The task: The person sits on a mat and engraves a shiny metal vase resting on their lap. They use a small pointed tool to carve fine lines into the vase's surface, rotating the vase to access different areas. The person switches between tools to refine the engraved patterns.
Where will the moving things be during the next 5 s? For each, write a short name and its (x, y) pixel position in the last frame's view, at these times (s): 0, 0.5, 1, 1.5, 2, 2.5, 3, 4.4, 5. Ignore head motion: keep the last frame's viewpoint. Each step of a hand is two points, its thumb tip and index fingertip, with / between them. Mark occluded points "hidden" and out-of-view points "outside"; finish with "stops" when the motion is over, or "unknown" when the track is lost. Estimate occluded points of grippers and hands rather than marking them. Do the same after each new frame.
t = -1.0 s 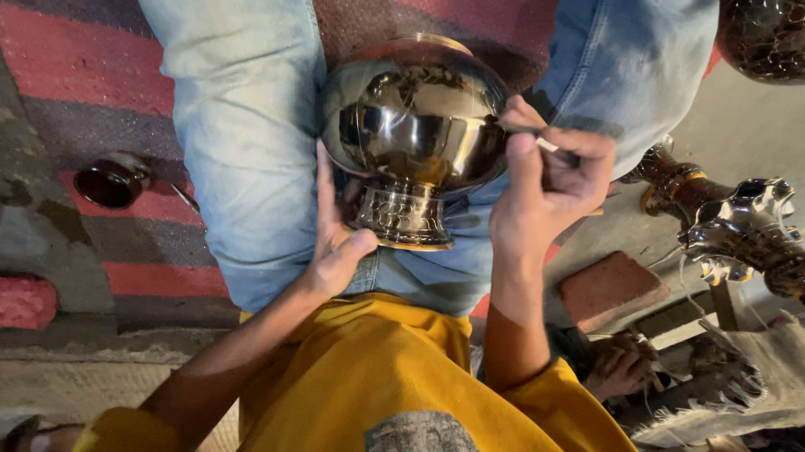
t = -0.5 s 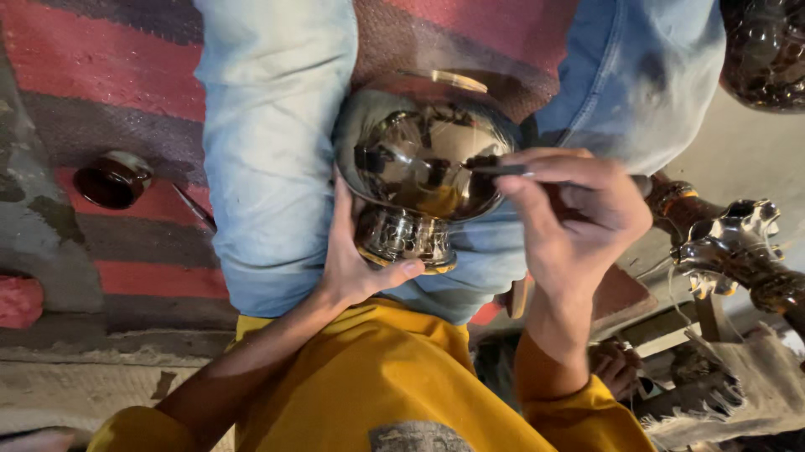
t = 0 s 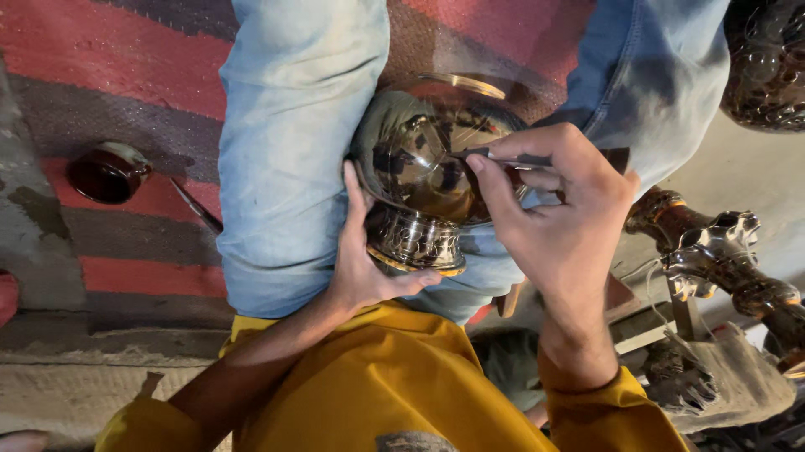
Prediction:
pointed engraving tool with dark handle: (538, 159) (536, 160) (541, 157) (549, 157) (551, 188) (555, 198) (557, 205) (582, 205) (576, 217)
right hand: (479, 153)/(501, 155) (479, 157)/(501, 150) (479, 177)/(500, 164) (487, 200)/(503, 178) (490, 204)/(508, 206) (494, 220)/(503, 221) (501, 224)/(505, 217) (542, 182)/(566, 192) (536, 193)/(561, 204)

